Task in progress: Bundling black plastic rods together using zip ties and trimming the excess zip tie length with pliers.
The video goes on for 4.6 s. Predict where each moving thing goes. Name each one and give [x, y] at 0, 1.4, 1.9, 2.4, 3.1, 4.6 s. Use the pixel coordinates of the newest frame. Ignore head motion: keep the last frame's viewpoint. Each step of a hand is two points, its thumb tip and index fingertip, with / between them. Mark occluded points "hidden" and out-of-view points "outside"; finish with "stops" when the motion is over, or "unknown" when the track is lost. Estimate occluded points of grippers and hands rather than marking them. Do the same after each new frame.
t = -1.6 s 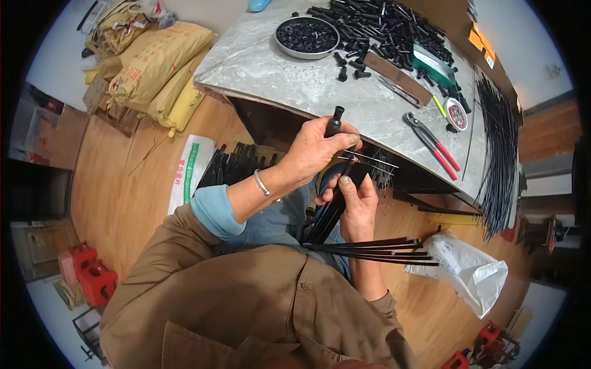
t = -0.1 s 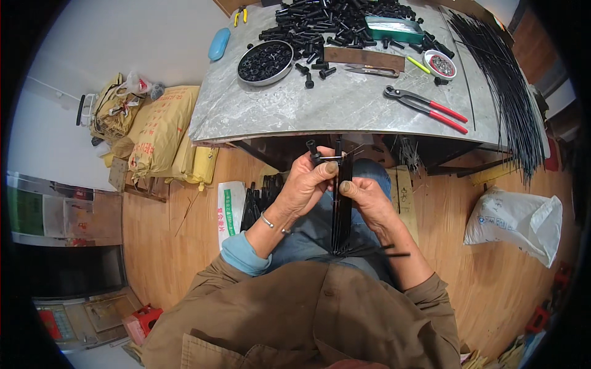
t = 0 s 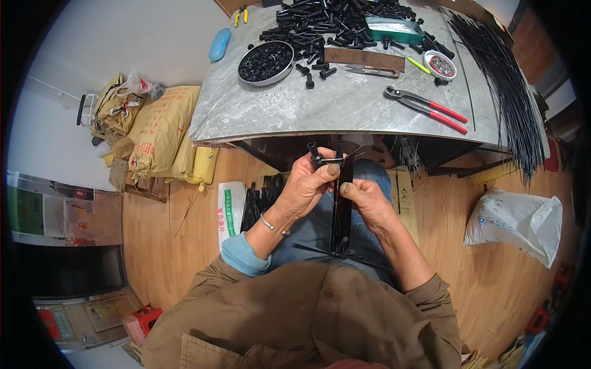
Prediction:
left hand: [335, 164]/[338, 156] [343, 121]/[356, 122] [342, 122]/[355, 114] [341, 125]/[356, 116] [333, 136]/[342, 137] [347, 170]/[356, 149]
right hand: [339, 186]/[334, 189] [341, 169]/[341, 168] [343, 169]/[341, 166] [344, 168]/[343, 165] [346, 166]/[342, 161] [345, 180]/[341, 171]

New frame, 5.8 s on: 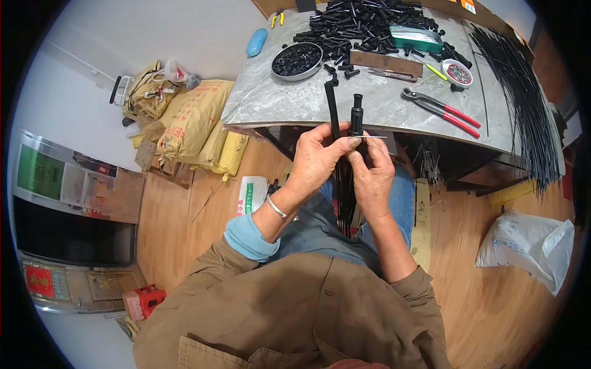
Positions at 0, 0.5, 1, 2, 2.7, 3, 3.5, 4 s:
bundle of black rods with a plastic hub: [344, 177] [350, 178] [346, 179] [356, 176] [352, 175] [350, 170] [351, 168] [361, 165]
left hand: [354, 140]/[353, 128] [358, 144]/[357, 131] [357, 147]/[357, 136] [367, 140]/[374, 137] [358, 140]/[373, 141] [353, 130]/[374, 140] [356, 128]/[370, 142] [368, 135]/[378, 142]
right hand: [351, 149]/[357, 133] [359, 156]/[362, 159] [350, 158]/[357, 166] [366, 158]/[377, 163] [361, 160]/[367, 144] [358, 146]/[367, 132] [369, 145]/[373, 144] [388, 142]/[385, 147]

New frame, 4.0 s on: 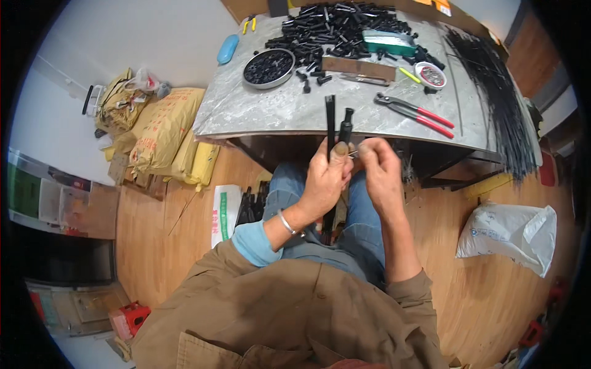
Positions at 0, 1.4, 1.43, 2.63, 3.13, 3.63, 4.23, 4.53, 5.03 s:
bundle of black rods with a plastic hub: [334, 173] [320, 170] [319, 170] [323, 180] [322, 181] [320, 180] [324, 180] [319, 175] [320, 175]
red-handled pliers: [415, 113] [372, 167] [371, 167] [368, 216] [366, 219] [356, 222] [383, 194] [388, 187] [384, 178]
left hand: [340, 144]/[350, 150] [327, 141]/[337, 148] [327, 141]/[337, 148] [330, 152]/[343, 172] [331, 153]/[345, 173] [327, 153]/[343, 173] [332, 152]/[346, 170] [322, 148]/[343, 165] [336, 151]/[341, 166]
right hand: [360, 149]/[357, 154] [397, 187]/[402, 174] [398, 186]/[403, 174] [381, 227]/[377, 234] [374, 229]/[365, 238] [360, 230]/[360, 251] [393, 214]/[405, 206] [409, 204]/[418, 188] [410, 198]/[412, 171]

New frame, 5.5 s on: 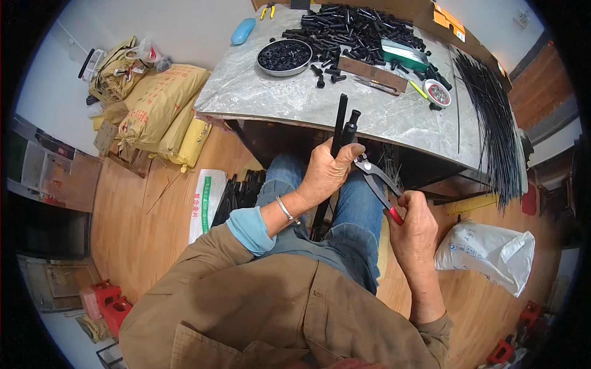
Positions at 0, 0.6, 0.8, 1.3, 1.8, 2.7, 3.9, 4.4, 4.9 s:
bundle of black rods with a plastic hub: [332, 167] [334, 167] [334, 168] [335, 170] [327, 167] [329, 166] [337, 180] [342, 179] [342, 179]
red-handled pliers: [387, 188] [383, 191] [374, 211] [383, 220] [378, 222] [381, 190] [388, 205] [383, 226] [388, 224]
left hand: [360, 146]/[357, 158] [355, 141]/[354, 161] [345, 141]/[355, 162] [360, 157]/[356, 163] [340, 140]/[348, 159] [349, 142]/[350, 153] [357, 162]/[363, 181] [361, 162]/[365, 185] [362, 155]/[367, 184]
right hand: [396, 210]/[407, 199] [390, 214]/[392, 203] [381, 230]/[377, 233] [392, 245]/[387, 247] [386, 243]/[383, 242] [390, 213]/[395, 200] [397, 235]/[398, 222] [386, 232]/[365, 238] [384, 231]/[373, 245]

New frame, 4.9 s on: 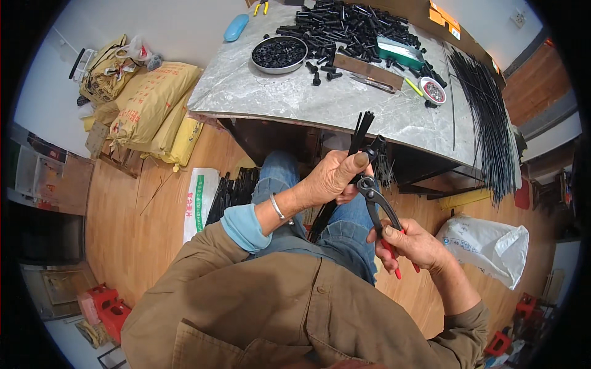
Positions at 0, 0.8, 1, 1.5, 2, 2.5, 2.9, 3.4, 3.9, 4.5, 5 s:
bundle of black rods with a plastic hub: [342, 178] [334, 153] [334, 150] [339, 148] [329, 153] [327, 164] [319, 163] [322, 161] stops
red-handled pliers: [387, 221] [438, 94] [429, 84] [441, 74] [380, 129] [367, 130] [370, 137] [363, 144] [362, 145] [362, 148] [365, 140]
left hand: [362, 155]/[366, 183] [347, 121]/[355, 140] [348, 122]/[355, 142] [355, 125]/[363, 145] [345, 135]/[354, 140] [344, 147]/[345, 162] [330, 136]/[348, 147] [333, 133]/[348, 139] [336, 134]/[349, 138] [335, 134]/[347, 148] [340, 135]/[355, 149]
right hand: [384, 229]/[372, 243] [440, 103]/[442, 99] [435, 94]/[437, 91] [440, 86]/[446, 89] [375, 127]/[364, 139] [357, 130]/[357, 136] [356, 135]/[350, 141] [350, 146]/[343, 155] [352, 145]/[343, 153] [352, 146]/[345, 153] [352, 148]/[349, 146]

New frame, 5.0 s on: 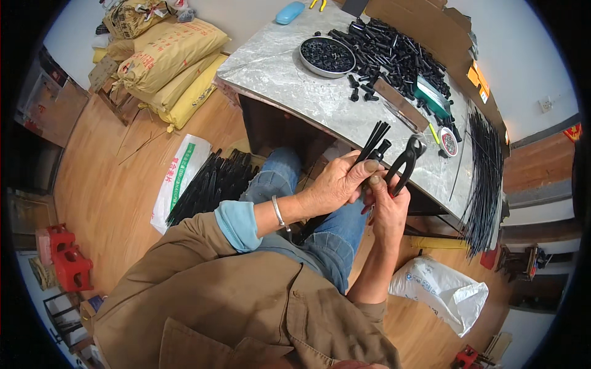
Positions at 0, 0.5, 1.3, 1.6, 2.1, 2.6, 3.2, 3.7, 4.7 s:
bundle of black rods with a plastic hub: [346, 180] [342, 175] [352, 188] [341, 178] [348, 180] [348, 150] [317, 165] [379, 204] [338, 197]
red-handled pliers: [397, 175] [377, 232] [386, 241] [377, 224] [391, 224] [403, 148] [411, 152] stops
left hand: [374, 162]/[377, 176] [369, 146]/[369, 181] [378, 163]/[372, 192] [368, 148]/[365, 177] [373, 153]/[369, 182] [381, 130]/[367, 139] [251, 82]/[262, 97] [393, 216]/[392, 195] [364, 180]/[352, 182]
right hand: [376, 175]/[371, 171] [368, 236]/[362, 233] [370, 240]/[357, 241] [363, 224]/[357, 220] [375, 230]/[370, 230] [386, 155]/[404, 156] [383, 226]/[371, 204] [360, 194]/[361, 191] [350, 186]/[352, 187]

